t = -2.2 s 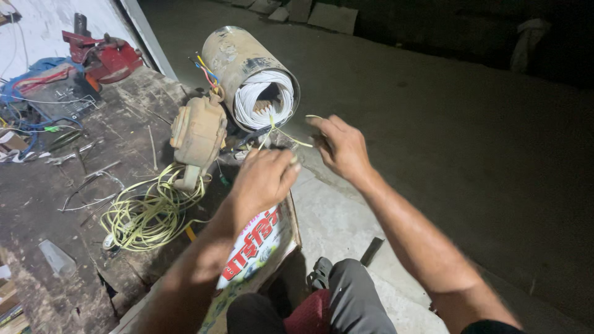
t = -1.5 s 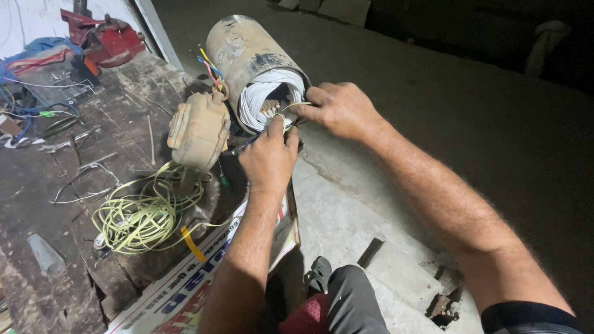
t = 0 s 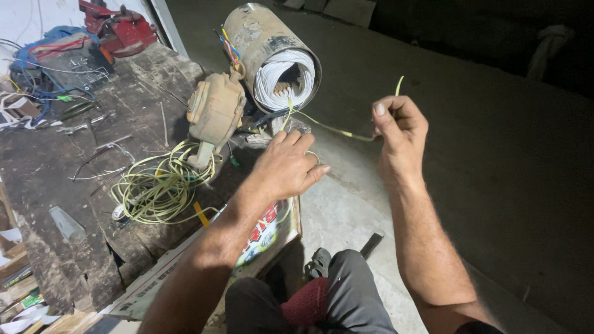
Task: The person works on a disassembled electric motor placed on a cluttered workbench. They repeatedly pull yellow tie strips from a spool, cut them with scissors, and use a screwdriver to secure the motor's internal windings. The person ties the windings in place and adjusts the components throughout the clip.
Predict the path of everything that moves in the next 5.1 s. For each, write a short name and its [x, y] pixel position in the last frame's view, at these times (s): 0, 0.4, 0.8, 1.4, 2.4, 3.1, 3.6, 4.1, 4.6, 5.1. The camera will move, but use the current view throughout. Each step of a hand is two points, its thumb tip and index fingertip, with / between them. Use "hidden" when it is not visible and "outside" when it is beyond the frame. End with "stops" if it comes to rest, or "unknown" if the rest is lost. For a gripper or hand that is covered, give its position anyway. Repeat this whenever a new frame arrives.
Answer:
yellow tie strip: [345, 134] [354, 141] [304, 133] [265, 111] [347, 137] [316, 141] [314, 127] [321, 117] [313, 107] [319, 104]
left hand: [330, 172]/[310, 167] [331, 180]/[307, 167] [317, 184]/[295, 177] [323, 193]/[303, 184] [326, 165]/[311, 158] [312, 139]/[308, 144] [295, 139]/[304, 132] [255, 152]/[259, 124] [231, 157]/[235, 150] [271, 174]/[271, 177]
right hand: [377, 108]/[377, 111] [387, 118]/[390, 107] [323, 124]/[323, 111] [262, 105]/[275, 105] [394, 123]/[395, 111] [316, 179]/[319, 175] [312, 146]/[309, 136] [375, 107]/[366, 117] [390, 55]/[379, 67] [390, 57]/[378, 69]

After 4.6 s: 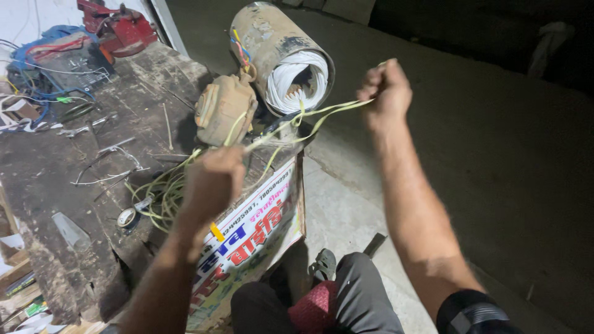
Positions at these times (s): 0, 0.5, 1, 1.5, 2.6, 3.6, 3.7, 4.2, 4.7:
yellow tie strip: [320, 111] [325, 108] [338, 103] [335, 108] [306, 110] [306, 110] [306, 110] [306, 110] [308, 119]
bundle of yellow tie strip: [167, 195] [167, 195] [167, 195] [167, 195] [156, 195] [148, 199] [148, 195] [146, 211] [146, 211]
brass-handled scissors: hidden hidden hidden hidden hidden [219, 171] [230, 171] [352, 225] [411, 188]
left hand: [237, 161]/[242, 154] [282, 179]/[282, 182] [285, 166]/[280, 164] [265, 198]/[261, 181] [168, 220]/[154, 215] [166, 219]/[134, 210] [163, 217]/[131, 210] [94, 272]/[89, 264] [297, 141]/[295, 132]
right hand: [396, 60]/[385, 72] [394, 62]/[381, 74] [392, 42]/[386, 54] [399, 110]/[377, 118] [268, 242]/[256, 247] [224, 177]/[215, 154] [240, 179]/[240, 170] [388, 237]/[396, 229] [422, 232]/[408, 215]

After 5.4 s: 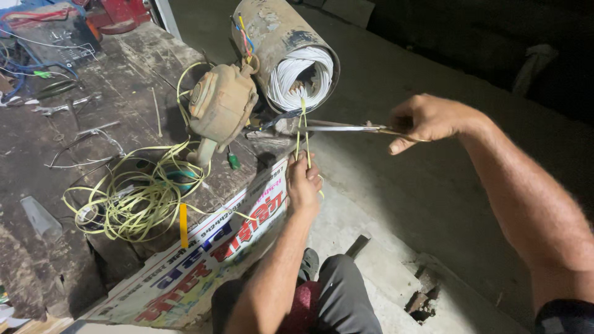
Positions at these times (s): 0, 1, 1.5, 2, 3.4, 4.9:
yellow tie strip: [304, 144] [309, 140] [285, 194] [263, 205] [267, 153] [279, 143]
brass-handled scissors: [367, 128] [352, 110] [354, 136] [261, 148] [267, 161] [267, 161]
green-handled screwdriver: [232, 158] [232, 158] [232, 158] [232, 158] [366, 129] [349, 160]
left hand: [301, 156]/[309, 157] [307, 154]/[314, 159] [295, 202]/[302, 207] [278, 217]/[285, 218] [263, 136]/[260, 124] [300, 150]/[305, 133]
right hand: [391, 155]/[407, 140] [377, 129]/[391, 119] [376, 161]/[385, 147] [269, 166]/[279, 145] [346, 122]/[349, 116] [329, 149]/[325, 144]

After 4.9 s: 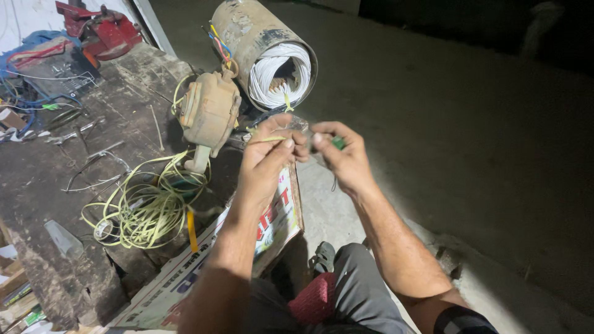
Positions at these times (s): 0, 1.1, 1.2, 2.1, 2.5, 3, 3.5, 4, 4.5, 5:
yellow tie strip: [269, 139] [276, 63] [277, 60] [274, 67] [276, 68] [285, 81] stops
green-handled screwdriver: [337, 147] [334, 106] [333, 107] [334, 112] [332, 106] [334, 104] [325, 102] [330, 92] [328, 78] [327, 80]
left hand: [288, 142]/[292, 126] [278, 91]/[257, 50] [277, 91]/[257, 49] [278, 89]/[253, 44] [276, 88]/[253, 43] [274, 93]/[254, 44] [274, 94]/[252, 46] [276, 94]/[254, 46] [272, 93]/[253, 45] [273, 90]/[256, 44]
right hand: [318, 139]/[315, 135] [331, 110]/[341, 99] [328, 112]/[339, 100] [344, 113]/[331, 111] [337, 103]/[334, 122] [337, 95]/[335, 119] [328, 103]/[330, 103] [332, 94]/[334, 101] [328, 76]/[337, 88] [321, 86]/[326, 71]

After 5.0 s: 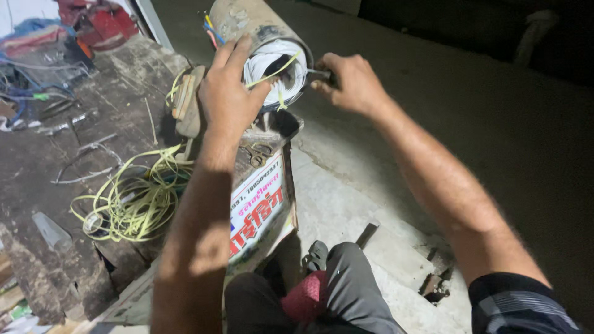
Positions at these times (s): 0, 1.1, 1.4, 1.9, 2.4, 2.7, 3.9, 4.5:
yellow tie strip: [277, 73] [277, 80] [279, 80] [281, 79] [277, 78] [278, 82] [250, 107] [272, 144]
green-handled screwdriver: [320, 73] [335, 71] stops
left hand: [265, 83]/[248, 36] [265, 86]/[243, 44] [265, 87]/[243, 42] [267, 88]/[249, 44] [264, 86]/[243, 43] [269, 87]/[248, 46] [276, 117]/[292, 128] [232, 104]/[270, 111]
right hand: [315, 80]/[319, 65] [306, 74]/[309, 67] [311, 78]/[309, 70] [309, 66]/[310, 75] [307, 88]/[306, 74] [300, 97]/[310, 73] [305, 118]/[299, 109] [293, 195]/[285, 187]

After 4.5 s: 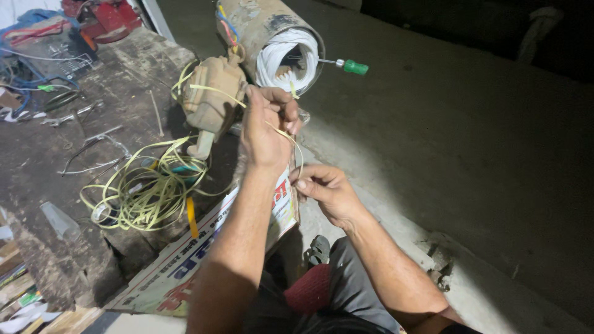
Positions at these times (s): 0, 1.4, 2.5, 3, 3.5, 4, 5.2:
yellow tie strip: [283, 135] [362, 145] [362, 171] [364, 150] [384, 129] [424, 206] [344, 213]
bundle of yellow tie strip: [144, 193] [147, 162] [166, 176] stops
left hand: [245, 92]/[283, 101] [209, 201]/[209, 166] [323, 174]/[324, 174] [326, 175]/[330, 154] [343, 183]/[345, 167] [343, 185]/[345, 172] [345, 306]/[349, 285]
right hand: [302, 187]/[293, 179] [406, 164]/[402, 157] [406, 153]/[396, 159] [360, 171]/[354, 168] [348, 184]/[354, 181] [344, 190]/[353, 185] [359, 216]/[364, 210]

